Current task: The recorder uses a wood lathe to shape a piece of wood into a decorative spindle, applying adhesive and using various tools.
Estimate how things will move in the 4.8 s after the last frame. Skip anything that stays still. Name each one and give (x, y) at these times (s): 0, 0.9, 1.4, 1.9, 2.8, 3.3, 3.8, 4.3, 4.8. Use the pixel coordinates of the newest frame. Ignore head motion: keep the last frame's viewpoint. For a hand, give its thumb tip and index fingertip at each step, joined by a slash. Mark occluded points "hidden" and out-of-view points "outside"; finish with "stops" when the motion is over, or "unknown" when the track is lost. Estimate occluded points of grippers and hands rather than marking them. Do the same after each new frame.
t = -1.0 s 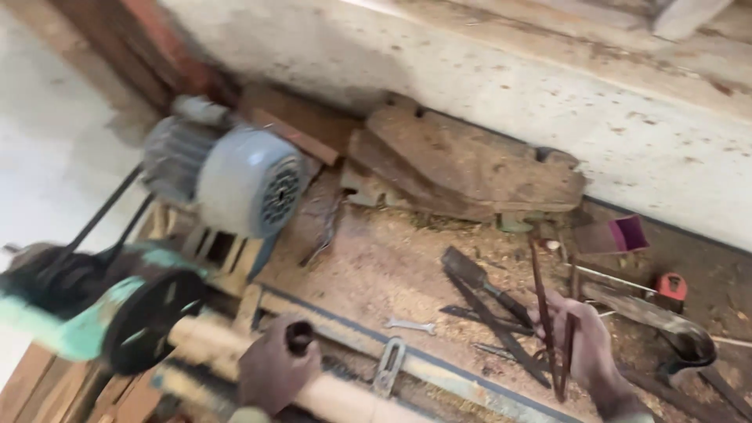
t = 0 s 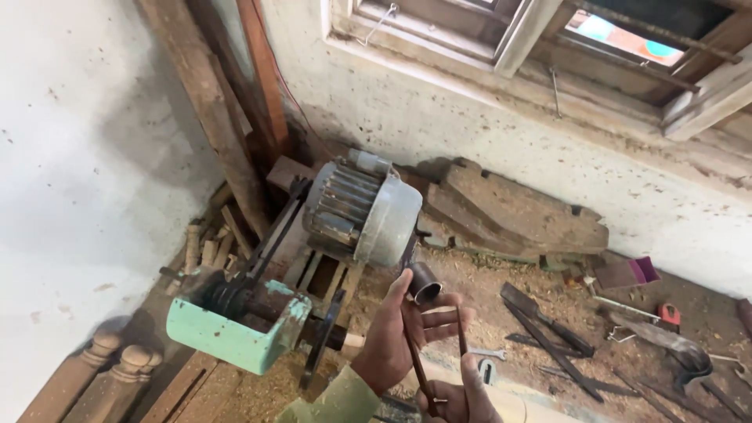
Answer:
rusty metal calipers: (438, 358) (423, 344) (423, 343) (418, 338) (412, 345) (414, 348) stops
short dark metal tube ferrule: (423, 283) (416, 271) (419, 269) (406, 260) (380, 262) (383, 263) (388, 264) stops
left hand: (401, 272)/(437, 290) (399, 254)/(423, 281) (403, 254)/(427, 287) (390, 247)/(416, 272) (357, 251)/(391, 255) (363, 251)/(391, 256) (366, 252)/(397, 261) (367, 250)/(398, 261) (373, 250)/(400, 257)

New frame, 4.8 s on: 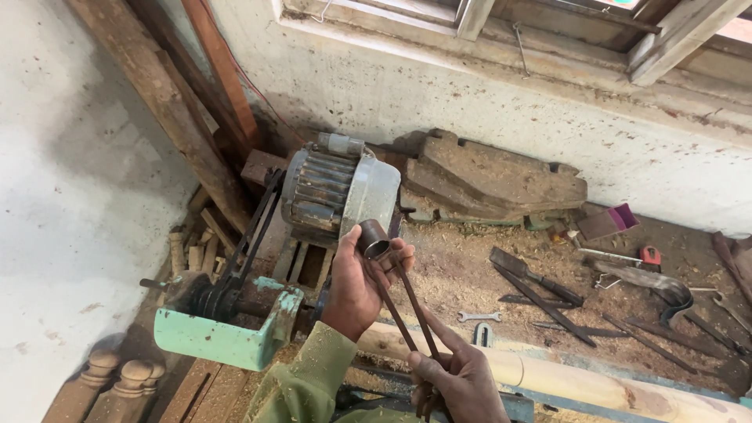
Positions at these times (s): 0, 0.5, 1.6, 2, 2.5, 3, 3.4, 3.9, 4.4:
rusty metal calipers: (409, 320) (409, 321) (420, 307) (414, 309) (400, 323) (388, 333) (387, 334) (400, 333) (404, 332)
short dark metal tube ferrule: (372, 239) (373, 240) (393, 293) (380, 299) (359, 314) (343, 330) (344, 333) (347, 324) (353, 272)
left hand: (353, 228)/(381, 232) (352, 229)/(385, 236) (404, 253)/(410, 271) (393, 253)/(397, 286) (373, 271)/(378, 301) (355, 281)/(362, 322) (356, 278)/(362, 322) (347, 273)/(356, 307) (330, 249)/(359, 264)
right hand: (413, 353)/(422, 310) (414, 353)/(425, 312) (423, 350)/(428, 349) (420, 351)/(422, 348) (408, 361)/(409, 350) (399, 374)/(404, 350) (396, 380)/(402, 353) (403, 372)/(414, 342) (412, 375)/(431, 323)

